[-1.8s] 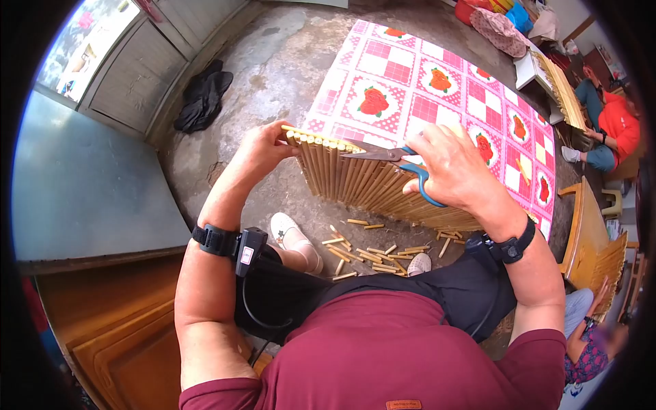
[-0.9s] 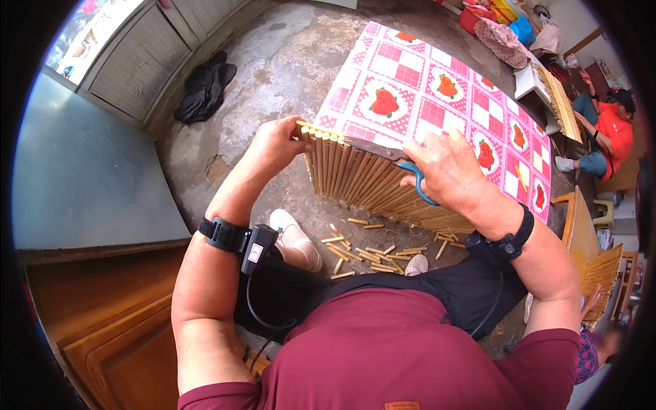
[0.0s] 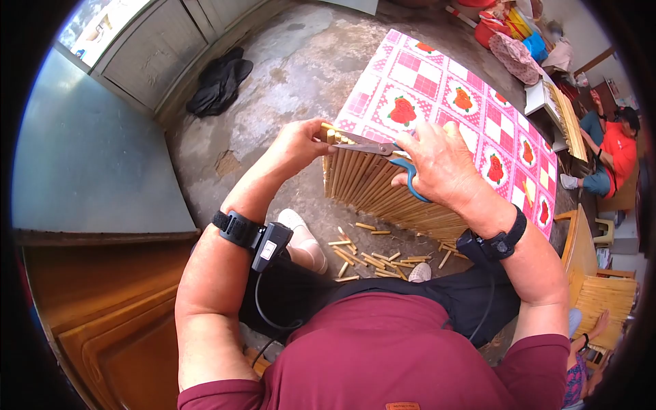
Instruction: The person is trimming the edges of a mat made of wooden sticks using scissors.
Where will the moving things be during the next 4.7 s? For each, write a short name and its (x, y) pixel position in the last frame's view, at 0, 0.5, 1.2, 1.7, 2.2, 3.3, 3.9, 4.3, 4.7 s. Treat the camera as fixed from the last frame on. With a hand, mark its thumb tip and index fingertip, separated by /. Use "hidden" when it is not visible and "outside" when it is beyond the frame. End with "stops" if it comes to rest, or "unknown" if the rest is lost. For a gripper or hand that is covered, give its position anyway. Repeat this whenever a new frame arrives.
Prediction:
woven wooden stick mat: (390, 192) (390, 191) (392, 196) (449, 211) (482, 212) (483, 226) (445, 213) (468, 213) (472, 206)
blue-handled scissors: (388, 150) (389, 149) (415, 135) (524, 195) (532, 208) (511, 207) (538, 199) (535, 215) (530, 239)
left hand: (331, 149)/(333, 135) (329, 152)/(333, 136) (333, 148)/(333, 132) (350, 166)/(376, 120) (444, 198)/(472, 161) (450, 217)/(460, 194) (413, 196)/(421, 178) (453, 229)/(477, 200) (466, 213)/(476, 190)
right hand: (400, 183)/(406, 145) (399, 177)/(406, 146) (408, 172)/(429, 137) (513, 199)/(520, 193) (524, 214)/(528, 213) (508, 222)/(513, 217) (528, 217)/(539, 197) (528, 236)/(539, 214) (527, 257)/(541, 232)

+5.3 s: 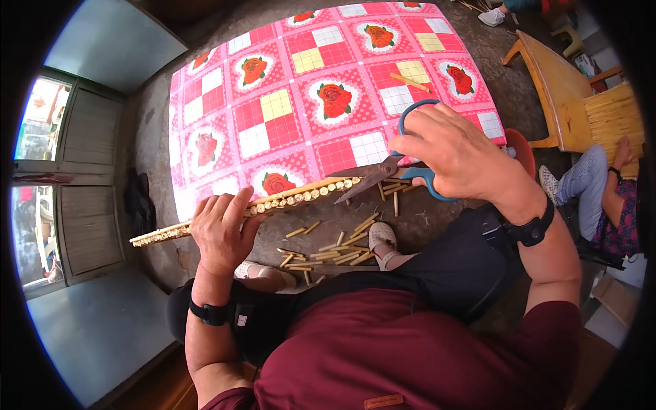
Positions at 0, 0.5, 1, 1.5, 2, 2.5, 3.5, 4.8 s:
woven wooden stick mat: (264, 205) (263, 204) (265, 203) (262, 203) (261, 203) (260, 203) (242, 214) (262, 202)
blue-handled scissors: (390, 167) (390, 165) (397, 156) (383, 164) (380, 166) (387, 155) (369, 166) (392, 142)
left hand: (264, 214)/(250, 189) (264, 210)/(249, 186) (266, 211)/(248, 185) (263, 211)/(248, 186) (259, 211)/(247, 186) (264, 210)/(249, 185) (324, 208)/(311, 177) (312, 200)/(301, 165)
right hand: (425, 157)/(406, 147) (430, 155)/(409, 149) (424, 152)/(417, 144) (419, 163)/(403, 144) (425, 154)/(398, 147) (417, 149)/(405, 142) (407, 151)/(382, 143) (427, 134)/(414, 130)

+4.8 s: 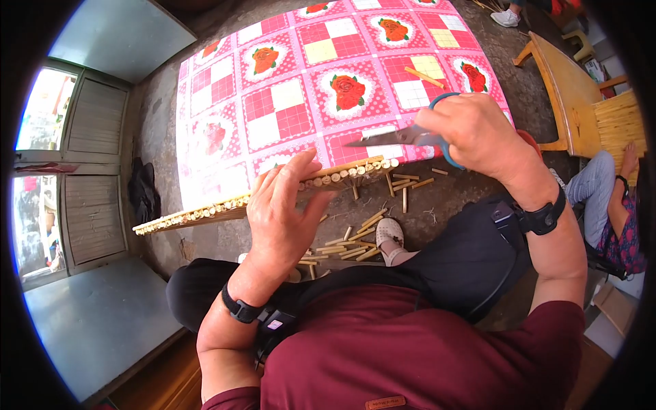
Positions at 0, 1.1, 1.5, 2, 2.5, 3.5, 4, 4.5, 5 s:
woven wooden stick mat: (272, 193) (264, 198) (260, 203) (259, 208) (258, 213) (276, 212) (142, 249) (110, 147) (252, 125)
blue-handled scissors: (408, 135) (381, 163) (394, 156) (377, 169) (390, 162) (437, 57) (401, 55) (453, 49) (481, 60)
left hand: (324, 193)/(314, 156) (291, 197)/(272, 181) (292, 198)/(273, 184) (290, 202)/(272, 186) (291, 206)/(274, 190) (276, 219)/(278, 189) (66, 309)/(50, 256) (120, 193)/(114, 153) (327, 203)/(316, 162)
right hand: (444, 130)/(432, 124) (421, 149)/(400, 144) (436, 154)/(412, 144) (417, 156)/(394, 151) (421, 152)/(402, 148) (418, 70)/(408, 60) (382, 82)/(379, 76) (432, 68)/(429, 65) (465, 76)/(459, 73)

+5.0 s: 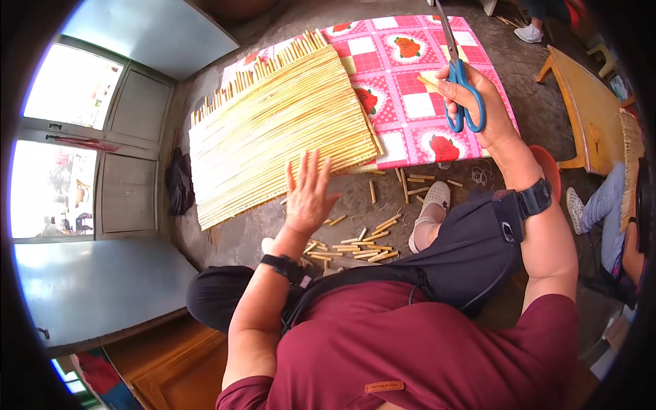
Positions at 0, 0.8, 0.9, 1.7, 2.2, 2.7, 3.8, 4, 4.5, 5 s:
woven wooden stick mat: (279, 125) (275, 132) (280, 132) (320, 107) (322, 105) (320, 104) (317, 99) (320, 98) (333, 103) (325, 106)
blue-handled scissors: (456, 68) (414, 82) (411, 84) (446, 82) (386, 117) (426, 52) (392, 148) (386, 155) (370, 174) (348, 187)
left hand: (337, 196)/(328, 158) (202, 212)/(209, 215) (210, 218)/(218, 222) (374, 195)/(394, 208) (296, 191)/(304, 193) (323, 183)/(328, 179) (262, 200)/(276, 195) (254, 191)/(263, 189) (295, 215)/(302, 211) (300, 206)/(319, 206)
right hand: (440, 83)/(440, 81) (402, 104)/(405, 98) (400, 108)/(402, 98) (425, 86)/(440, 88) (376, 139)/(393, 129) (405, 65)/(421, 59) (406, 172)/(405, 151) (403, 170)/(398, 153) (378, 199)/(388, 175) (353, 212)/(360, 187)

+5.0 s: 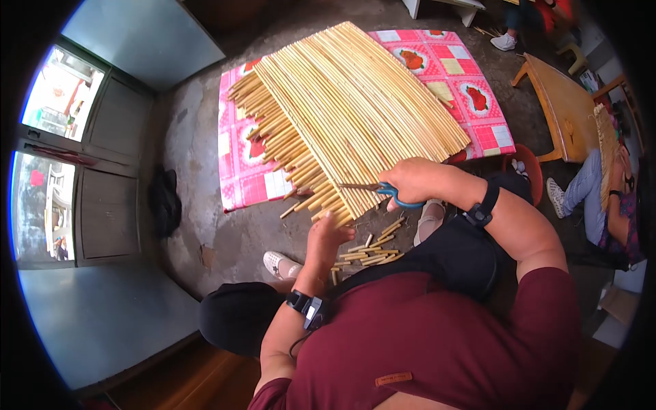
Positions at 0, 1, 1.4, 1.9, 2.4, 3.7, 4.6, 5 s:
woven wooden stick mat: (343, 113) (343, 114) (346, 118) (346, 118) (346, 118) (365, 104) (355, 111) (348, 122)
blue-handled scissors: (381, 189) (357, 185) (369, 139) (397, 132) (409, 143) (381, 131) (373, 176) (384, 200)
left hand: (328, 212)/(343, 211) (329, 214)/(345, 219) (290, 307)/(314, 261) outside (490, 394)/(494, 384) (391, 164)/(385, 138) (329, 93)/(310, 77) (322, 97)/(304, 82)
right hand: (390, 211)/(392, 188) (370, 204)/(369, 182) (361, 159)/(362, 151) (387, 147)/(389, 148) (399, 158)/(397, 157) (384, 166)/(389, 129) (384, 202)/(395, 179) (410, 206)/(407, 193)

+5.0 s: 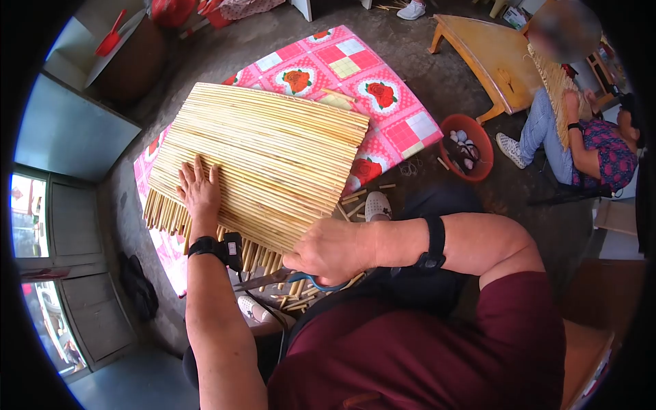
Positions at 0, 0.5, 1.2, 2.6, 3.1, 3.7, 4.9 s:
woven wooden stick mat: (258, 169) (250, 180) (214, 172) (101, 265) (128, 177) (212, 226) (221, 213)
blue-handled scissors: (285, 276) (351, 100) (372, 54) (212, 195) (276, 64) (287, 232) (331, 289)
left hand: (214, 167)/(194, 156) (220, 193)/(203, 176) (217, 320)/(225, 283) unknown
right hand: (317, 269)/(306, 260) (350, 116)/(358, 98) (368, 75)/(351, 59) (177, 210)/(168, 144) (238, 112)/(250, 55) (296, 248)/(275, 226) (339, 304)/(344, 293)

